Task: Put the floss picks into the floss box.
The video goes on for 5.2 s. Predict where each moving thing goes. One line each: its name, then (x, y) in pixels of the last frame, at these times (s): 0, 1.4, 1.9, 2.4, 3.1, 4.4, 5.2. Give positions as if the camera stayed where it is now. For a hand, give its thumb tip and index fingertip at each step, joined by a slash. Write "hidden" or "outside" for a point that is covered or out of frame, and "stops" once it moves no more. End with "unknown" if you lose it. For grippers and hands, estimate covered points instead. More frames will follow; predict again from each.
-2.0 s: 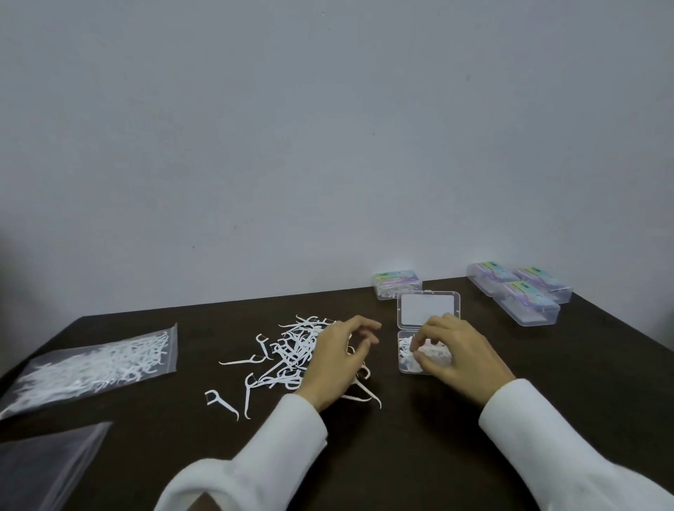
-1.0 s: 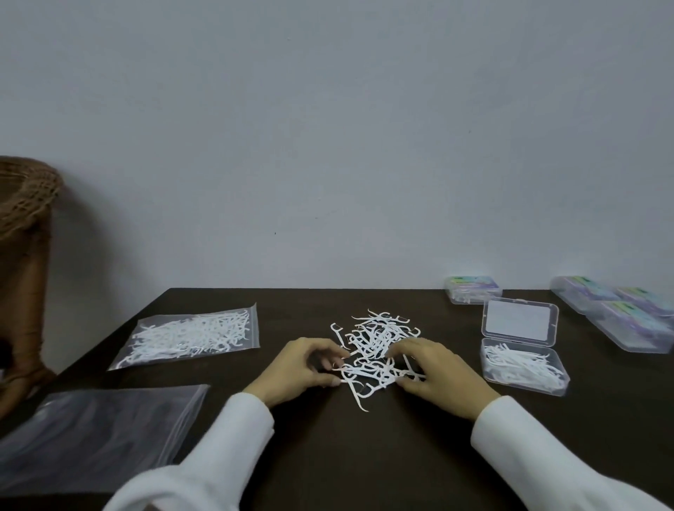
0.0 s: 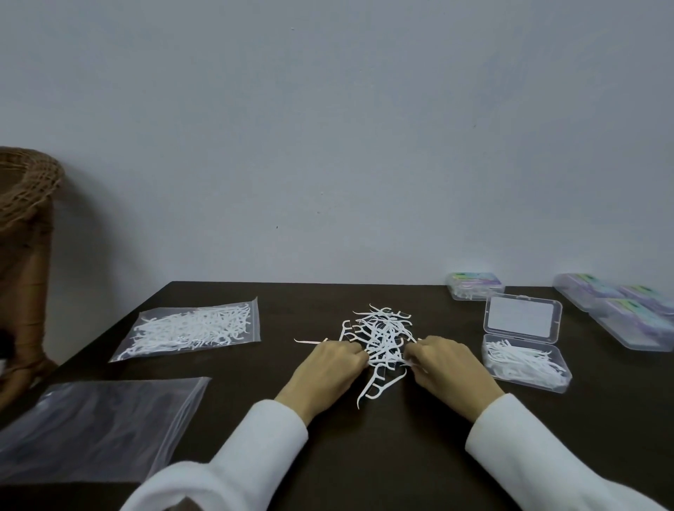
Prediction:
clear plastic floss box: (524, 349) (524, 349) (524, 349) (524, 349) (523, 346) (506, 338) (505, 337)
bunch of white floss picks: (409, 353) (502, 302) (536, 337) (541, 360) hidden hidden hidden
bunch of white floss picks: (363, 355) (454, 318) (512, 338) (527, 343) (524, 355) hidden hidden
left hand: (359, 373)/(354, 374) (444, 323)/(444, 326) (502, 356)/(509, 345) (532, 341)/(528, 340) (530, 363)/(512, 317) (492, 341)/(487, 322) (490, 342)/(482, 320)
right hand: (411, 353)/(404, 349) (507, 316)/(504, 298) (546, 340)/(537, 331) (557, 330)/(541, 319) (573, 358)/(595, 359) (514, 333)/(512, 327) (506, 338)/(513, 340)

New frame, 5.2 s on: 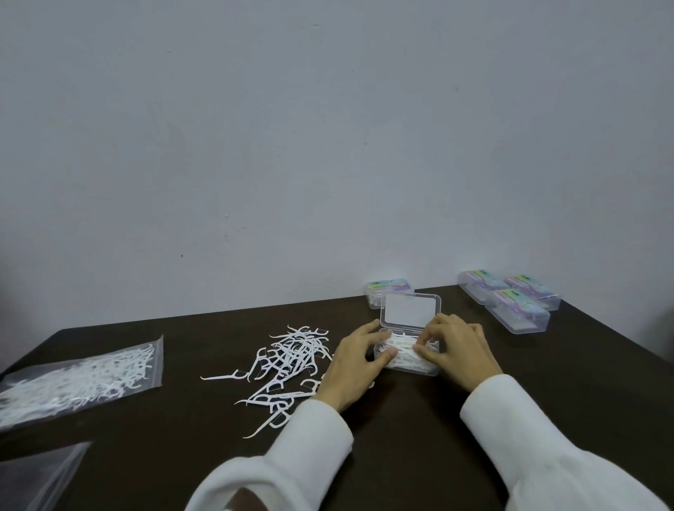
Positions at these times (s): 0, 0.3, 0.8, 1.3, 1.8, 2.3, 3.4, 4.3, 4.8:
bunch of white floss picks: hidden hidden hidden hidden (303, 367) (329, 349) (406, 336) hidden hidden
bunch of white floss picks: hidden hidden hidden hidden (269, 381) (262, 384) (299, 339) (411, 330) (405, 341)
left hand: (396, 347)/(390, 326) (393, 346)/(388, 315) (305, 377)/(300, 340) (279, 394)/(268, 340) (272, 392)/(276, 370) (275, 392)/(273, 363) (291, 347)/(297, 340) (395, 328)/(399, 320) (358, 320)/(367, 307)
right hand: (410, 341)/(416, 343) (410, 344)/(412, 341) (330, 374)/(324, 358) (299, 366)/(279, 338) (300, 366)/(298, 358) (329, 346)/(329, 345) (416, 337)/(408, 328) (432, 332)/(426, 328) (433, 329)/(433, 323)

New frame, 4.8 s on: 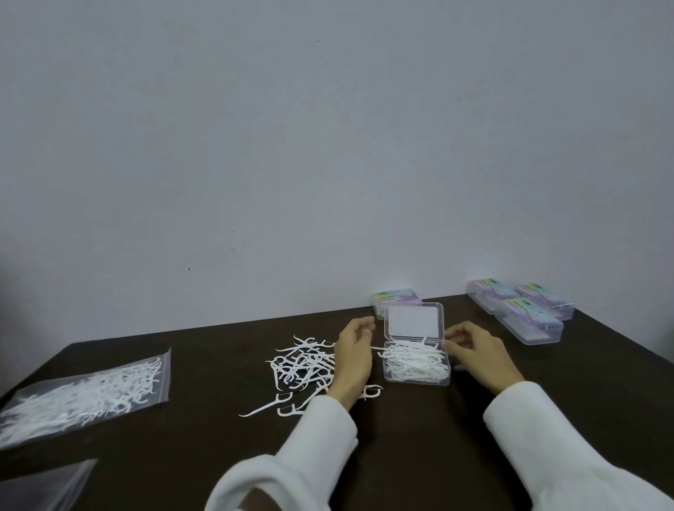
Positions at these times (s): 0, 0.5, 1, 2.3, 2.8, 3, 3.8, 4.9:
clear plastic floss box: (415, 349) (410, 345) (407, 346) (398, 350) (402, 325) (401, 322) (405, 316) (405, 316)
clear plastic floss box: (529, 320) (529, 320) (529, 320) (529, 320) (529, 320) (529, 320) (523, 318) (434, 337)
left hand: (364, 332)/(373, 319) (401, 322)/(373, 313) (375, 362)/(378, 323) (387, 343)/(372, 326) (367, 313)/(365, 304) (370, 318)/(367, 308) (466, 324)/(465, 311) (404, 334)/(400, 319)
right hand: (441, 341)/(442, 334) (431, 334)/(433, 315) (432, 349)/(431, 336) (408, 347)/(404, 331) (402, 338)/(407, 309) (400, 336)/(408, 306) (515, 335)/(533, 301) (438, 342)/(455, 309)

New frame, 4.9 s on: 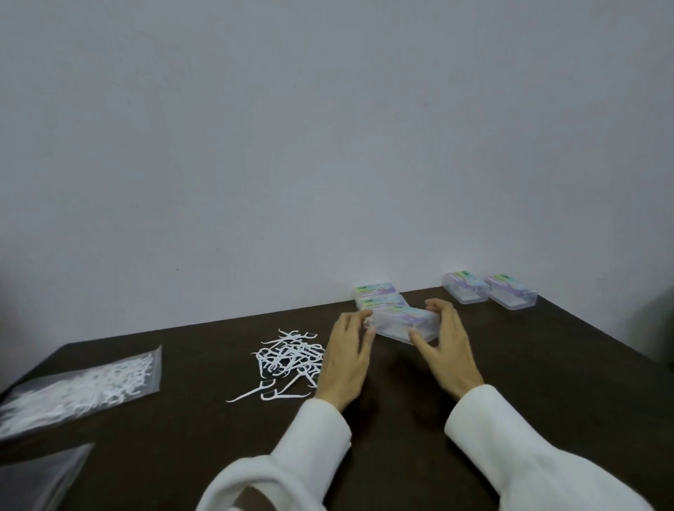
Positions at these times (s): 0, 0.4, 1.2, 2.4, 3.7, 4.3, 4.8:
clear plastic floss box: (403, 323) (396, 336) (389, 341) (401, 344) stops
bunch of white floss picks: hidden hidden hidden (312, 357) (329, 337) (390, 345) (403, 353)
bunch of white floss picks: hidden hidden hidden (278, 364) (275, 349) (360, 326) (399, 330)
left hand: (375, 321)/(373, 309) (381, 342)/(381, 327) (357, 341)/(354, 315) (291, 388)/(275, 342) (273, 350)/(277, 343) (355, 334)/(357, 328) (395, 333)/(395, 327)
right hand: (407, 328)/(423, 298) (396, 331)/(403, 309) (393, 348)/(390, 311) (315, 359)/(309, 335) (342, 338)/(337, 329) (397, 344)/(391, 339) (426, 343)/(417, 323)

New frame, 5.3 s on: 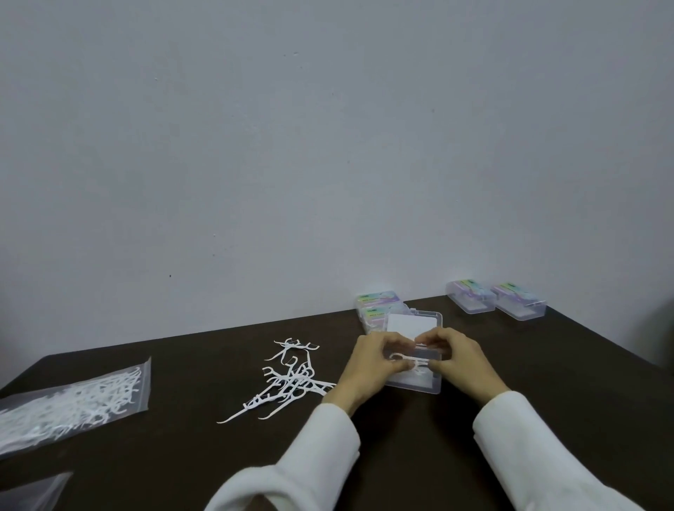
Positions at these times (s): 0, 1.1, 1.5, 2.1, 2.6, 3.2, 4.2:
bunch of white floss picks: hidden (307, 387) (288, 381) (287, 381) (289, 384) (299, 388) (413, 320)
left hand: (412, 357)/(415, 340) (315, 365)/(317, 349) (279, 399)/(271, 364) (273, 396)/(280, 367) (297, 392)/(276, 371) (268, 381)/(270, 379) (373, 339)/(374, 338)
right hand: (427, 362)/(416, 341) (347, 367)/(337, 363) (304, 376)/(309, 367) (299, 378)/(295, 370) (291, 386)/(293, 362) (315, 395)/(315, 387) (424, 322)/(429, 313)

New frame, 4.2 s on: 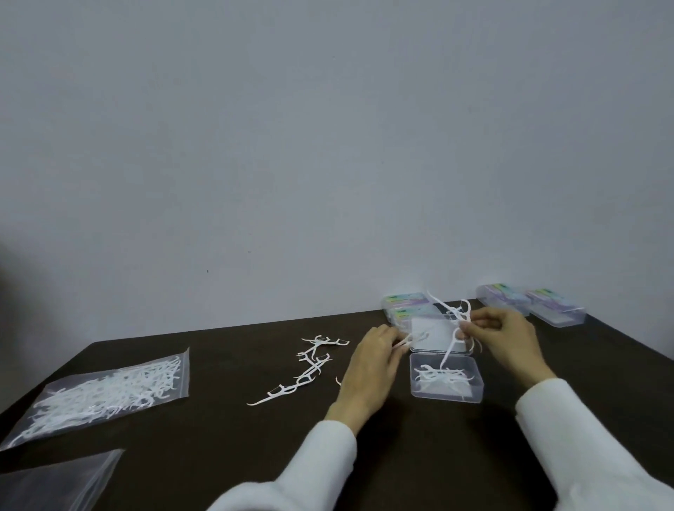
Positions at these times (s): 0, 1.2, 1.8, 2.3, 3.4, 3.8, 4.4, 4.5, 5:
bunch of white floss picks: (448, 321) (446, 358) (439, 371) (439, 375) (436, 378) (441, 381) stops
left hand: (407, 339)/(407, 338) (428, 353)/(432, 344) (436, 370)/(429, 353) (428, 378)/(429, 359) (410, 359)/(427, 363) (393, 351)/(416, 351) (281, 394)/(281, 383) (281, 392)/(284, 387) (315, 381)/(319, 343)
right hand: (458, 324)/(463, 315) (447, 361)/(440, 349) (440, 378)/(437, 366) (439, 382)/(428, 367) (443, 377)/(424, 374) (425, 355)/(421, 362) (348, 380)/(349, 376) (342, 373)/(340, 368) (337, 366)/(313, 333)

